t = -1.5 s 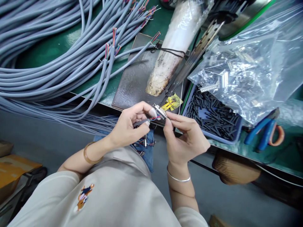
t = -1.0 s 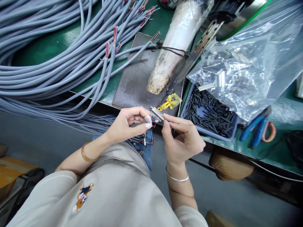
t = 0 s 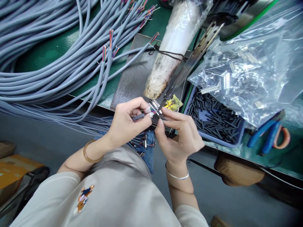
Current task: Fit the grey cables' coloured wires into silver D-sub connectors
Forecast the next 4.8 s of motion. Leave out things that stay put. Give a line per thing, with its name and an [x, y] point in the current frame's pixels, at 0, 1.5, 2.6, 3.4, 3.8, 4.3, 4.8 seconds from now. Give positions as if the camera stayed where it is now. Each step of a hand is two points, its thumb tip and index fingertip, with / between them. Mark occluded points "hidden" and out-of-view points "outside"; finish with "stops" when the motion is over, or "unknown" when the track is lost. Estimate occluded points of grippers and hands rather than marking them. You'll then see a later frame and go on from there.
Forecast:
grey cable with coloured wires: [140, 117] [136, 144] [145, 130] [140, 135] [143, 133] [138, 130] [138, 119]
silver D-sub connector: [157, 108] [162, 147] [159, 130] [158, 127] [157, 127] [154, 121] [152, 109]
thin solder wire: hidden [214, 110] hidden hidden hidden [173, 112] [171, 105]
left hand: [155, 117]/[147, 117] [152, 150]/[151, 148] [157, 137]/[152, 132] [150, 141]/[150, 133] [152, 139]/[151, 135] [153, 135]/[145, 131] [152, 119]/[142, 119]
right hand: [158, 120]/[160, 125] [201, 109]/[215, 115] [224, 126]/[226, 119] [154, 134]/[154, 137] [195, 144]/[207, 136] [167, 133]/[168, 138] [159, 125]/[161, 130]

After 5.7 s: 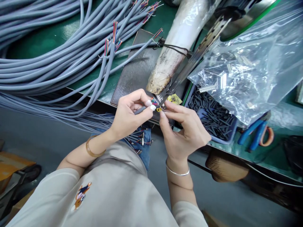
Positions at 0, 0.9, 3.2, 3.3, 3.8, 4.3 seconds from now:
grey cable with coloured wires: hidden hidden hidden [116, 173] [148, 134] [149, 128]
thin solder wire: hidden hidden hidden [202, 129] [179, 98] [185, 87]
left hand: [157, 109]/[147, 109] [159, 110]/[145, 110] [110, 91]/[114, 89] [139, 144]/[139, 143] [163, 137]/[157, 133] [157, 128]/[153, 126]

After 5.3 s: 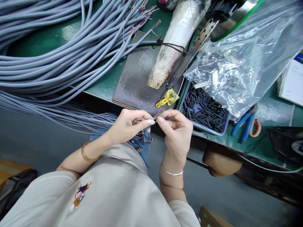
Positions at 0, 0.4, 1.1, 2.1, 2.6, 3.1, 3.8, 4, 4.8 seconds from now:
thin solder wire: [181, 87] [181, 87] [179, 90] [173, 98] [177, 93] [179, 89] [179, 89] [179, 89] [175, 93]
left hand: [157, 122]/[152, 128] [159, 126]/[153, 126] [159, 124]/[153, 124] [156, 125]/[156, 124] stops
right hand: [156, 117]/[158, 119] [157, 117]/[158, 120] [158, 118]/[159, 122] [159, 120]/[157, 119] [161, 121]/[159, 122] [159, 120]/[158, 121] [157, 119]/[157, 121] [158, 120]/[157, 119] [159, 121]/[160, 121]

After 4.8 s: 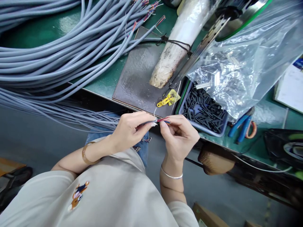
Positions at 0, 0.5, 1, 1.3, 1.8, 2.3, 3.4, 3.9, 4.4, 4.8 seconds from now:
grey cable with coloured wires: [151, 122] [153, 123] [152, 126] [151, 123] [148, 120] [146, 120] [143, 123] [144, 121] [144, 118] [147, 117]
silver D-sub connector: hidden hidden hidden hidden hidden hidden hidden [223, 105] [220, 97] [176, 127]
thin solder wire: [177, 93] [183, 90] [181, 90] [182, 90] [175, 94] [183, 100] [207, 118] [203, 111] [199, 105] [196, 99]
left hand: [155, 123]/[157, 124] [155, 124]/[154, 128] [157, 128]/[157, 128] [161, 126]/[157, 125] [156, 121]/[151, 124] [156, 122]/[148, 124] [151, 124]/[145, 128] [151, 125]/[143, 124] [153, 120]/[144, 120] [157, 120]/[148, 121]
right hand: [160, 121]/[161, 121] [162, 124]/[160, 122] [161, 123]/[160, 125] [160, 121]/[158, 123] [157, 126]/[156, 132] [171, 126]/[168, 117] [188, 143]/[188, 144] [231, 110]/[231, 112] [228, 105]/[228, 109] [176, 129]/[182, 134]

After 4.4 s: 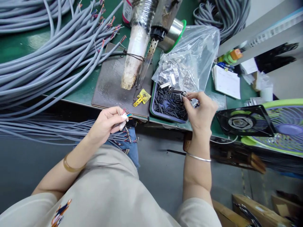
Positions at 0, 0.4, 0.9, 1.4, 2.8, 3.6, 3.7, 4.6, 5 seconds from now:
grey cable with coloured wires: [122, 117] [124, 116] [127, 119] [125, 113] [129, 111] [130, 118] [128, 116] [127, 106] [127, 105]
silver D-sub connector: [178, 93] [148, 120] [138, 114] [144, 116] [142, 105] [137, 109] [140, 108] [138, 102] [138, 102]
thin solder wire: [160, 99] [157, 95] [148, 88] [153, 94] hidden hidden hidden hidden hidden
left hand: [129, 117]/[122, 119] [132, 116]/[126, 119] [135, 121]/[129, 124] [132, 114]/[127, 118] [136, 111]/[130, 115] [136, 121]/[131, 124] [136, 117]/[130, 121] [134, 106]/[128, 110] [133, 105]/[127, 110]
right hand: [184, 98]/[185, 101] [149, 121]/[154, 124] [138, 117]/[142, 120] [145, 119]/[149, 123] [143, 111]/[143, 112] [140, 117]/[138, 117] [143, 115]/[141, 116] [140, 112]/[141, 114] [141, 113]/[140, 115]

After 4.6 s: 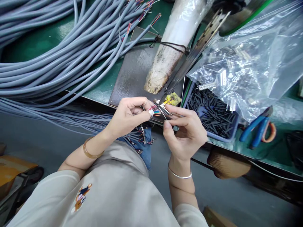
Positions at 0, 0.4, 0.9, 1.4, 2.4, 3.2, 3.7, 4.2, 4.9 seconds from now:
right hand: [163, 122]/[164, 125] [164, 123]/[163, 126] [163, 123]/[163, 126] [161, 121]/[163, 123] [162, 120]/[164, 122] [160, 120]/[163, 123] [158, 120]/[160, 124] [160, 118]/[163, 121] [160, 117]/[161, 118]

